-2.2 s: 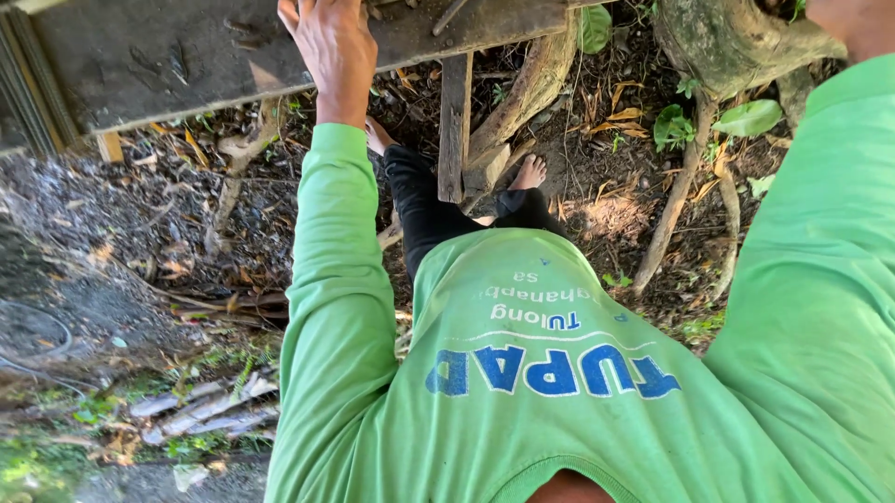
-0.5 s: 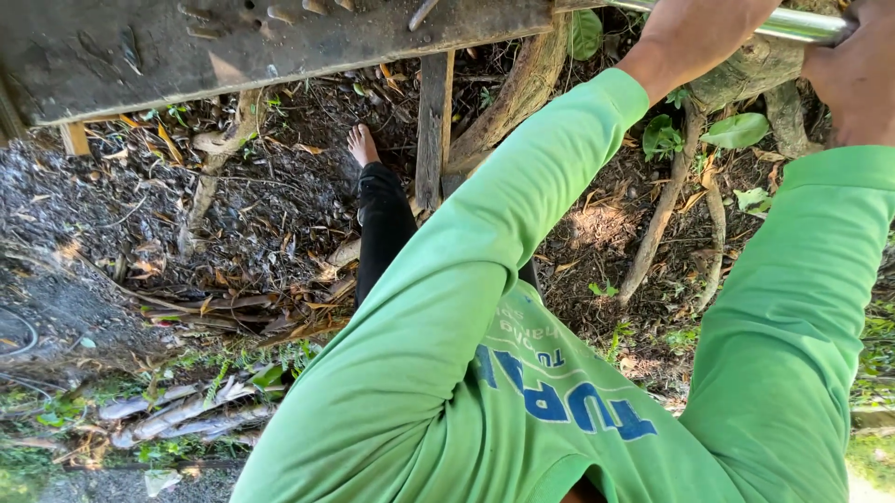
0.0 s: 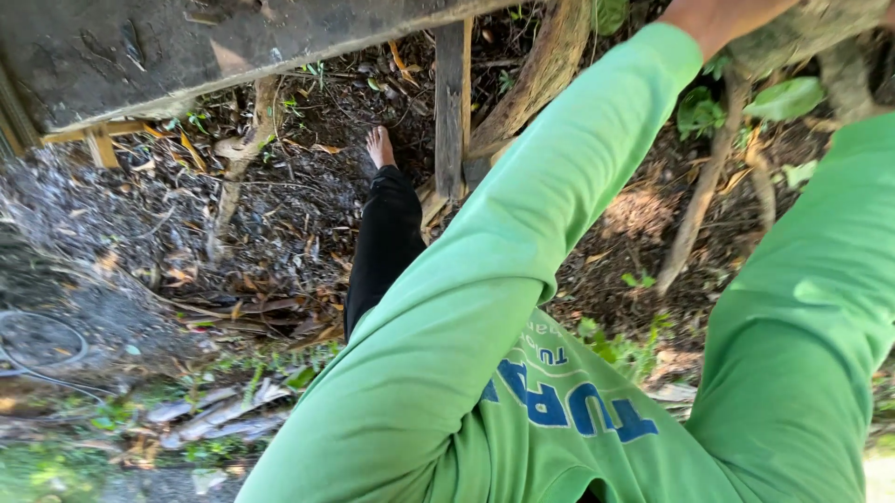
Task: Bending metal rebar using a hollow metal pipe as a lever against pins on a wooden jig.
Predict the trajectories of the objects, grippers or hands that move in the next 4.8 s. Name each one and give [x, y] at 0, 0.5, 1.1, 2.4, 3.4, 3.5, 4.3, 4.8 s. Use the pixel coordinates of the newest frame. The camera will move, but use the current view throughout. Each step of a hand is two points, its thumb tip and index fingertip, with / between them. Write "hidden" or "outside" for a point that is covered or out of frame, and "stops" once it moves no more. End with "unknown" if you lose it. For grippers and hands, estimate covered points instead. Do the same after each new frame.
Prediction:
shiny hollow metal pipe: hidden [763, 98] [645, 63] [715, 176] [645, 102] [642, 102] [643, 126] [657, 134]

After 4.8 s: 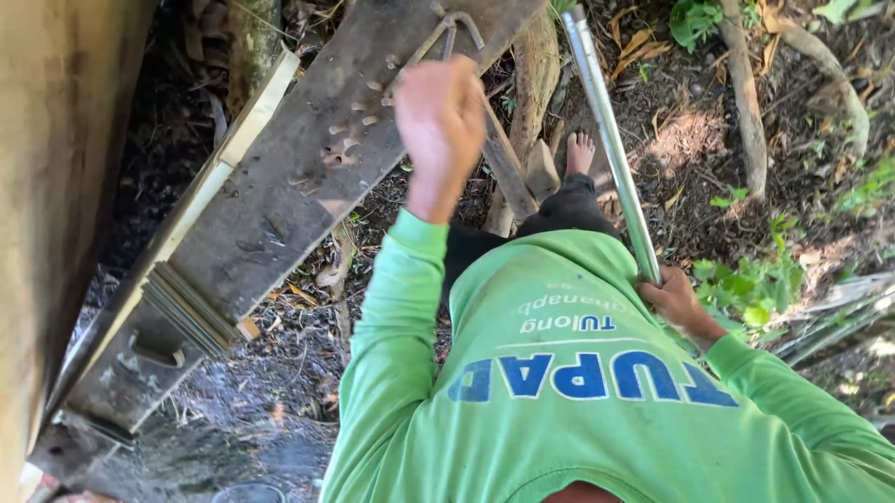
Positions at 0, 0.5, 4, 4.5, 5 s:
shiny hollow metal pipe: [613, 145] [668, 90] outside outside outside
bent rebar piece: [431, 42] [413, 69] [389, 73] [381, 69] [378, 74]
left hand: [475, 71]/[471, 93] [454, 46]/[448, 51] [387, 77]/[379, 75] [375, 74]/[366, 71] [375, 77]/[369, 77]
right hand: [637, 289]/[639, 295] [672, 242]/[676, 250] outside outside outside

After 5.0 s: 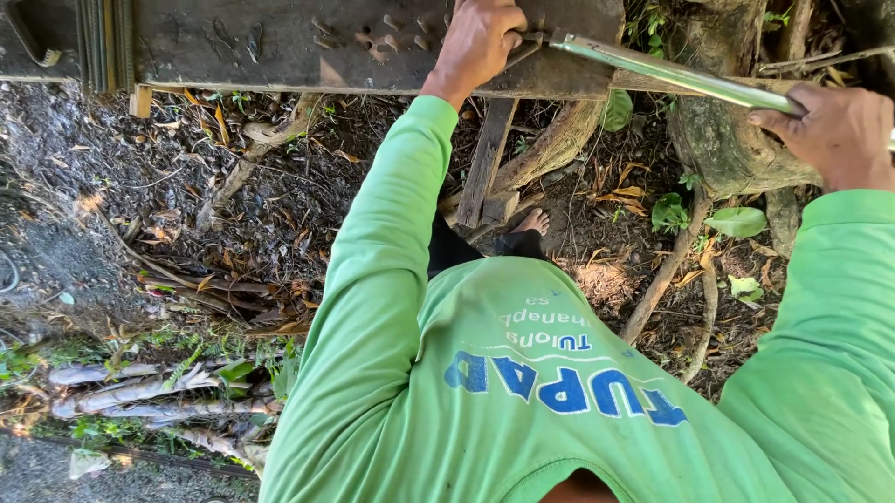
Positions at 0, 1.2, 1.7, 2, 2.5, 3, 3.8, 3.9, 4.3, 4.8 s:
shiny hollow metal pipe: [727, 91] [764, 126] [722, 172] [701, 196] [671, 230] [607, 254] [634, 311] [639, 323] [617, 291] [608, 258]
bent rebar piece: [531, 36] hidden hidden hidden [582, 47] [561, 86] [699, 128] [736, 135] [716, 124] [612, 74]
left hand: [523, 35]/[519, 31] [734, 115]/[778, 90] unknown

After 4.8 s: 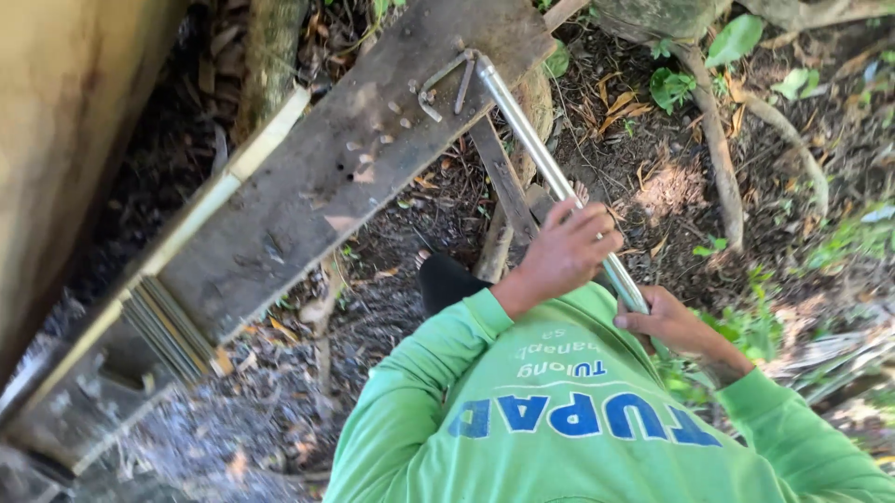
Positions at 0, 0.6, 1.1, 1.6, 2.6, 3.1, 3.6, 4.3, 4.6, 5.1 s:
shiny hollow metal pipe: [564, 193] [401, 203] [547, 168] [418, 208] [361, 274] [348, 340] [354, 342] [419, 384] [447, 424] [430, 446]
bent rebar piece: [445, 71] [419, 38] outside [437, 23] hidden hidden [336, 92] [258, 351] [268, 382] [280, 417]
left hand: [602, 244]/[616, 241] [421, 144]/[425, 138] [600, 163]/[571, 149] [376, 237]/[401, 209] [334, 333]/[344, 289] [327, 385]/[329, 342] [332, 362]/[337, 333] [398, 388]/[409, 368] [432, 408]/[443, 383] [414, 439]/[414, 420]
right hand: [618, 324]/[626, 323] [545, 157]/[548, 160] outside outside [420, 31]/outside unknown

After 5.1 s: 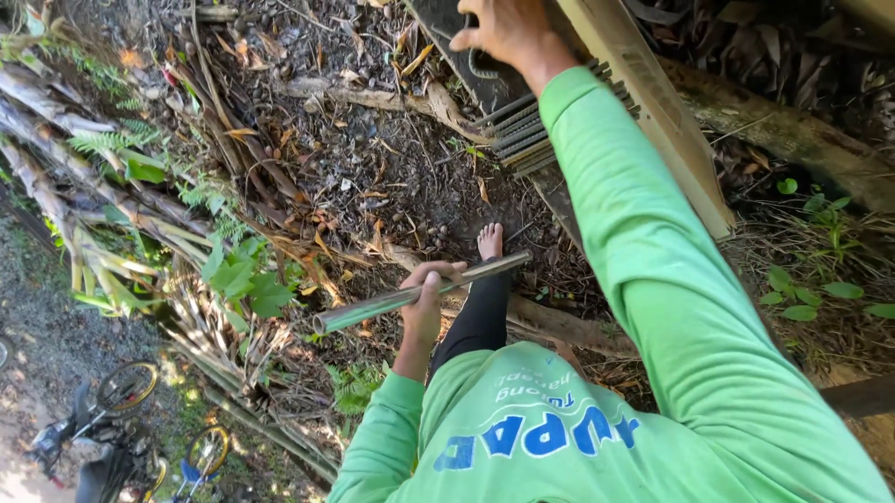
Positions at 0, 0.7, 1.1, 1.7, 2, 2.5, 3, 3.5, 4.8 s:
shiny hollow metal pipe: [422, 291] [469, 295] [468, 307] [505, 313] [504, 306] [508, 284] [516, 279] [513, 284] [528, 289]
bent rebar piece: [473, 53] [513, 36] [513, 36] [513, 36] hidden hidden hidden hidden hidden
short straight rebar piece: hidden [565, 96] [565, 96] [793, 262] [785, 339] [830, 450] [804, 383] [797, 377] [800, 355]
left hand: [434, 273]/[450, 270] [494, 285]/[498, 281] [488, 303]/[489, 303] [520, 325]/[505, 318] [512, 318]/[507, 305] [539, 294]/[532, 287] [537, 289]/[530, 269] [535, 293]/[518, 285] [555, 299]/[553, 297]
right hand: [454, 42]/[465, 10] [621, 117]/[618, 110] [640, 112]/[636, 106] [789, 315]/[785, 303] [821, 384]/[824, 379] [828, 490]/[835, 482] [808, 422]/[813, 421] [824, 412]/[830, 409] [820, 398]/[831, 392]

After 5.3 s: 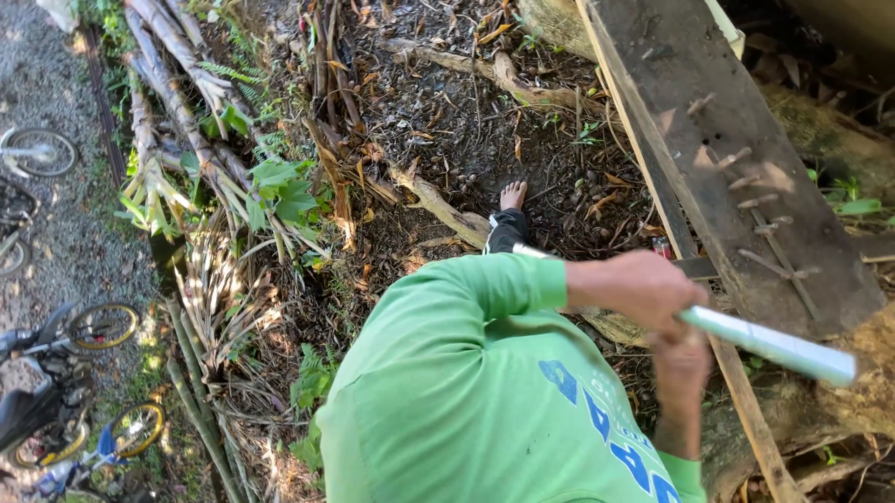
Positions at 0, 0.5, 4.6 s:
shiny hollow metal pipe: [678, 310] [661, 397] outside
left hand: [683, 337]/[688, 319] [634, 445]/[653, 448] [698, 422]/[707, 423]
right hand: [653, 330]/[675, 305] [609, 335]/[610, 320] outside/[650, 496]

